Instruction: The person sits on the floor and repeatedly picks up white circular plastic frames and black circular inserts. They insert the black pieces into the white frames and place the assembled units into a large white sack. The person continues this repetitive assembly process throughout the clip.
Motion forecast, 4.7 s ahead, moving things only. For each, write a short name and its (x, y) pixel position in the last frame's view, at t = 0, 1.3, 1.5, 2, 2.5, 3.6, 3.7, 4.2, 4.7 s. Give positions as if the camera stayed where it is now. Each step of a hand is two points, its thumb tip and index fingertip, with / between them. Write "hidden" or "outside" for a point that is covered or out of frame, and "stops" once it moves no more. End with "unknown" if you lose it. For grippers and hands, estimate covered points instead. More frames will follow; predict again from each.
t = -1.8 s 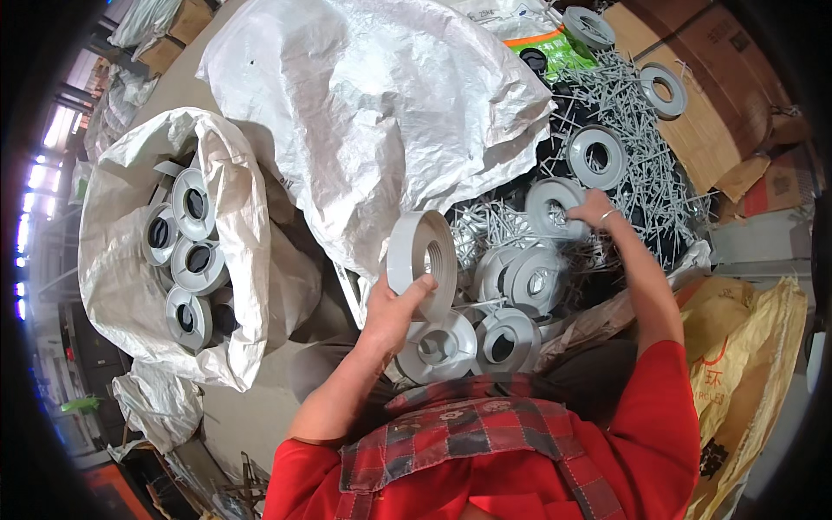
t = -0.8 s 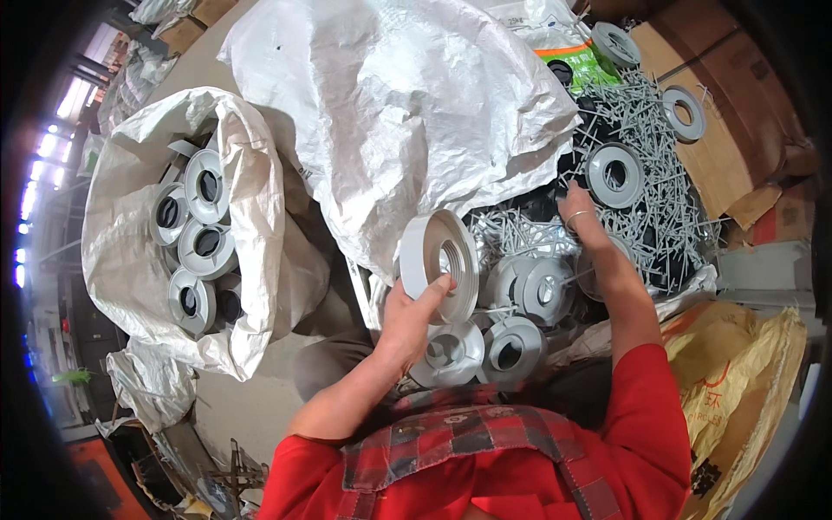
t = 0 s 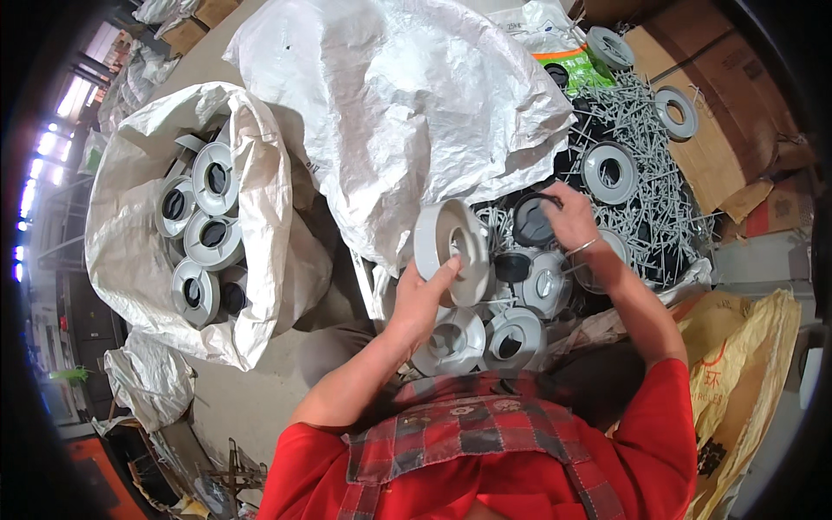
white circular plastic frame: (452, 252) (468, 243) (464, 248) (219, 87) (179, 176) stops
white circular plastic frame: (449, 342) (449, 342) (449, 342) (449, 342) (459, 312) (454, 267) (456, 258) (220, 136) (230, 264)
white circular plastic frame: (603, 257) (603, 257) (603, 257) (603, 257) (603, 257) (603, 257) (603, 257) (603, 257) (562, 220)
black circular insert: (533, 218) (490, 243) (483, 255) hidden hidden (172, 174) stops
black circular insert: (512, 268) hidden hidden hidden hidden (475, 275) (476, 268) (342, 266) (228, 263)
left hand: (452, 260)/(449, 249) (477, 307)/(468, 264) (466, 297)/(465, 267) (303, 195)/(217, 154) (452, 360)/(469, 314) (454, 294)/(458, 276) (462, 299)/(458, 275) (267, 226)/(202, 195) (462, 277)/(441, 241)
right hand: (543, 204)/(543, 195) (476, 278)/(480, 242) (481, 285)/(488, 227) (478, 287)/(494, 256) (485, 290)/(494, 277) (476, 294)/(472, 256) (474, 268)/(466, 268) (564, 231)/(568, 219) (594, 228)/(593, 232)

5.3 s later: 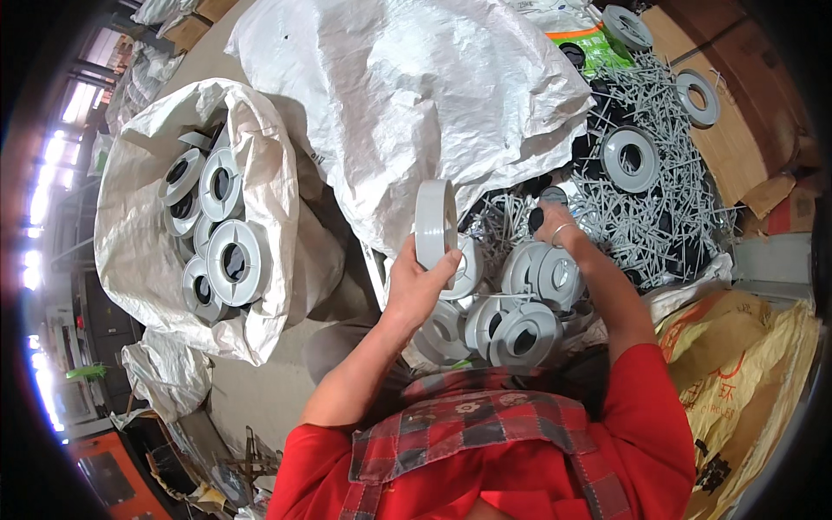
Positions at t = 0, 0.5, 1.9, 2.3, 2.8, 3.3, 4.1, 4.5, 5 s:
white circular plastic frame: (435, 230) (469, 246) (173, 163) (173, 163) (173, 163) (173, 163) (173, 163) hidden hidden
white circular plastic frame: (559, 277) hidden (525, 253) (449, 245) (445, 247) (476, 264) (456, 205) (195, 148) (195, 148)
black circular insert: (538, 220) (487, 257) hidden hidden hidden hidden hidden hidden hidden
black circular insert: (553, 198) (553, 198) (553, 198) (551, 201) (499, 210) (494, 273) (436, 198) (187, 149) (187, 149)
left hand: (456, 251)/(444, 242) (454, 259)/(462, 248) (486, 283)/(459, 242) (460, 263)/(447, 243) (439, 242)/(444, 234) (455, 266)/(468, 254) (396, 290)/(377, 235) (312, 250)/(262, 225) (309, 265)/(304, 245)
right hand: (534, 234)/(540, 199) (507, 279)/(477, 233) (536, 241)/(540, 214) (544, 198)/(559, 177) (508, 238)/(511, 217) (499, 297)/(484, 248) (545, 227)/(501, 251) (508, 280)/(492, 302) (500, 231)/(502, 243)

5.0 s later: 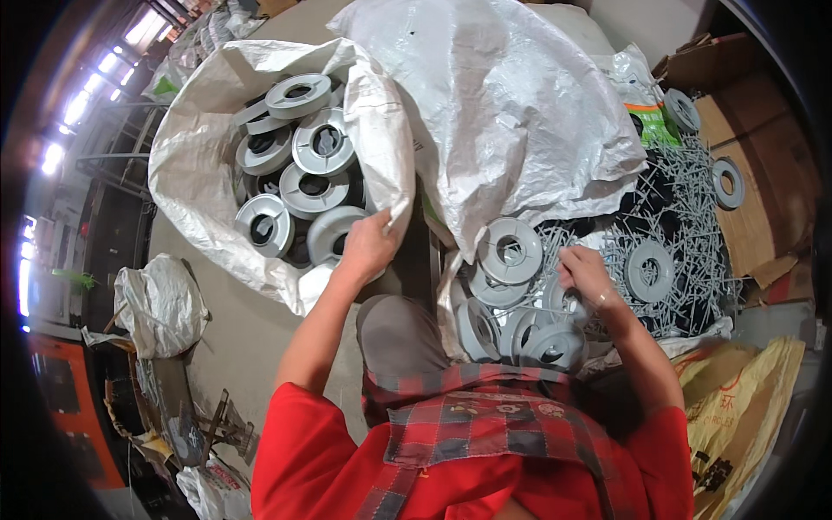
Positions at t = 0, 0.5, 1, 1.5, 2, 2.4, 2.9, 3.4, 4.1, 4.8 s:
white circular plastic frame: (510, 250) (520, 254) (549, 246) (513, 233) (534, 252) (548, 255) (552, 256) (531, 268) (344, 174) (344, 174)
white circular plastic frame: hidden hidden hidden hidden hidden hidden hidden hidden (503, 275) (528, 260)
black circular insert: hidden hidden (587, 231) (578, 244) (542, 260) (566, 259) (568, 265) (547, 286) (349, 173) (349, 173)
left hand: (393, 229)/(390, 211) (513, 295)/(520, 273) (536, 293)/(522, 277) (514, 246)/(506, 246) (532, 257)/(532, 260) (550, 276)/(551, 269) (556, 295)/(551, 280) (534, 287)/(534, 279) (527, 279)/(524, 227) (534, 282)/(522, 264)
right hand: (561, 251)/(557, 263) (526, 264)/(538, 273) (579, 240)/(599, 234) (571, 253)/(588, 239) (542, 282)/(555, 236) (553, 281)/(567, 241) (552, 289)/(571, 242) (545, 305)/(554, 258) (504, 280)/(526, 271) (601, 221)/(599, 229)

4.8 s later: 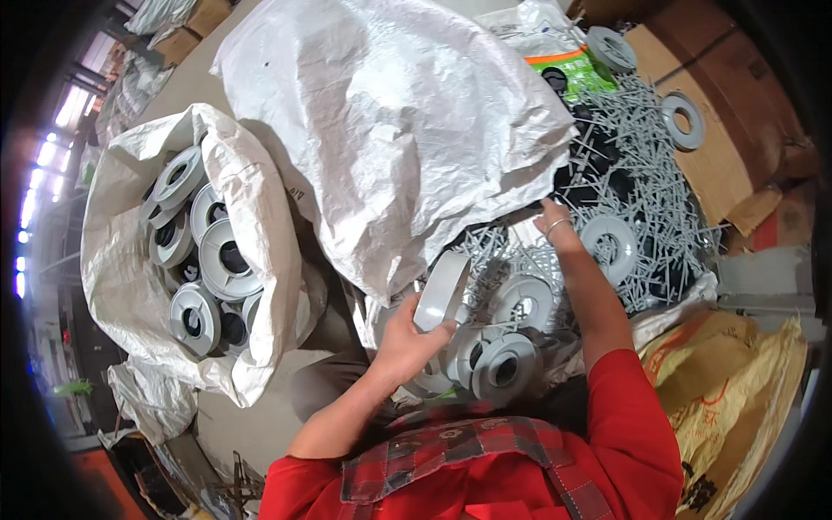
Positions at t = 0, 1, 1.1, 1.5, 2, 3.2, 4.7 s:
white circular plastic frame: (443, 291) (471, 285) (472, 287) (504, 270) (474, 275) (176, 258) (176, 258)
white circular plastic frame: (523, 304) hidden hidden hidden hidden (513, 296) (421, 255)
black circular insert: hidden (491, 292) (494, 301) (497, 258) (499, 265) (175, 260) (175, 260)
left hand: (450, 324)/(436, 301) (439, 313)/(450, 314) (444, 322)/(455, 317) (460, 364)/(465, 312) (448, 370)/(447, 304) (463, 359)/(492, 323) (430, 309)/(417, 285)
right hand: (538, 198)/(539, 205) (486, 344)/(461, 303) (493, 349)/(463, 315) (520, 266)/(479, 271) (484, 314)/(478, 271) (520, 286)/(529, 267) (484, 306)/(499, 239)

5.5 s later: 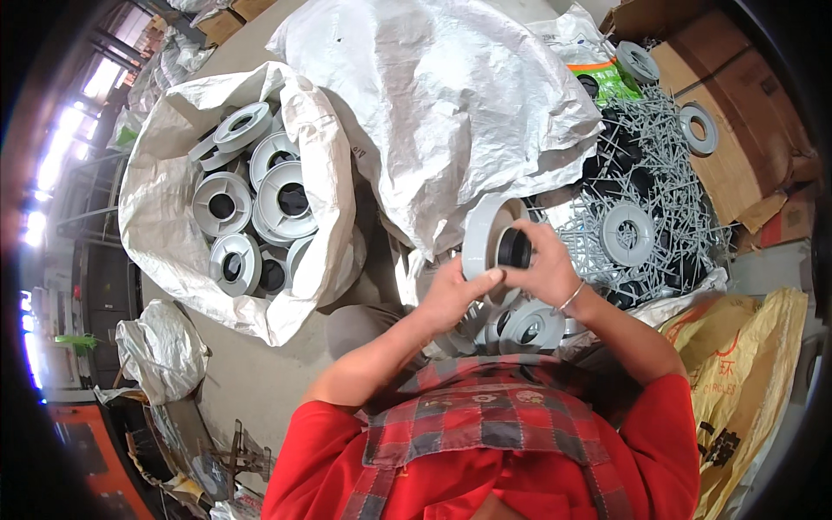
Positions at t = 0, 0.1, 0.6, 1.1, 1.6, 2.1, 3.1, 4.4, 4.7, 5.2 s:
white circular plastic frame: (494, 247) (483, 229) (200, 172) stops
white circular plastic frame: (533, 330) (533, 330) (531, 329) (505, 282) (462, 242) (468, 242) (495, 247) (239, 119) stops
white circular plastic frame: hidden hidden hidden hidden hidden hidden hidden (460, 264) (470, 260) (494, 266)
white circular plastic frame: hidden hidden hidden hidden (530, 292) (530, 292) (707, 277) (656, 250) stops
black circular insert: (514, 248) (501, 235) (191, 170) stops
black circular insert: hidden hidden hidden hidden hidden (495, 245) (518, 255) hidden (232, 109) (232, 109)
black circular insert: hidden hidden hidden hidden hidden (561, 206) (561, 206) (563, 210) (503, 233) (511, 271)
left hand: (495, 272)/(495, 257) (482, 269)/(462, 226) (464, 257)/(429, 202) (476, 261)/(459, 252) (458, 247)/(458, 240) (463, 235)/(468, 234) (493, 268)/(488, 249) (475, 248)/(469, 250) (473, 246)/(475, 245) (482, 257)/(492, 254)
right hand: (502, 269)/(514, 225) (522, 225)/(500, 263) (537, 325)/(536, 297) (527, 253)/(518, 248) (536, 199)/(538, 201) (510, 256)/(512, 248) (507, 274)/(509, 231) (572, 220)/(572, 217) (522, 250)/(526, 249) (516, 293)/(503, 243)

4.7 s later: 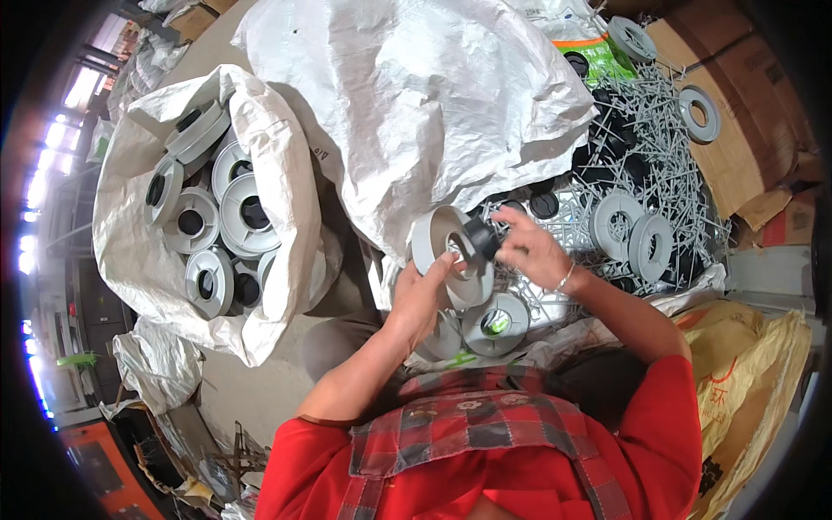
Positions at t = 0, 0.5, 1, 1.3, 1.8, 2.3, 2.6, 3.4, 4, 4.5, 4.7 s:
white circular plastic frame: (451, 257) (476, 266) (482, 247) (147, 104) (150, 179) stops
white circular plastic frame: (495, 324) (495, 324) (495, 324) (495, 324) (511, 308) (447, 248) (437, 244) (454, 229) (112, 194) (200, 268) (200, 268)
white circular plastic frame: (438, 335) (438, 335) (438, 335) (438, 335) (438, 335) (438, 335) (438, 335) (434, 326) (430, 320) (480, 318) (436, 264)
black circular insert: (481, 239) (489, 285) (307, 229) (222, 202) (143, 176) (143, 176) (143, 176) (143, 176) hidden hidden hidden
black circular insert: (543, 205) (543, 205) (543, 205) (543, 205) (543, 205) (541, 201) (524, 212) (473, 243) (114, 196) (197, 268) (197, 268)
left hand: (447, 256)/(450, 251) (455, 275)/(467, 267) (470, 315)/(457, 265) (179, 223)/(107, 220) (476, 345)/(505, 301) (460, 266)/(451, 259) (456, 253)/(447, 244) (460, 296)/(449, 257) (308, 284)/(211, 223) (472, 328)/(472, 315) (442, 277)/(441, 273)
right hand: (503, 254)/(508, 252) (496, 307)/(479, 256) (485, 256)/(469, 263) (501, 300)/(510, 268) (508, 297)/(514, 288) (533, 216)/(548, 188) (524, 233)/(532, 198) (488, 234)/(475, 254) (417, 351)/(437, 321) (507, 226)/(507, 236) (525, 210)/(527, 211)

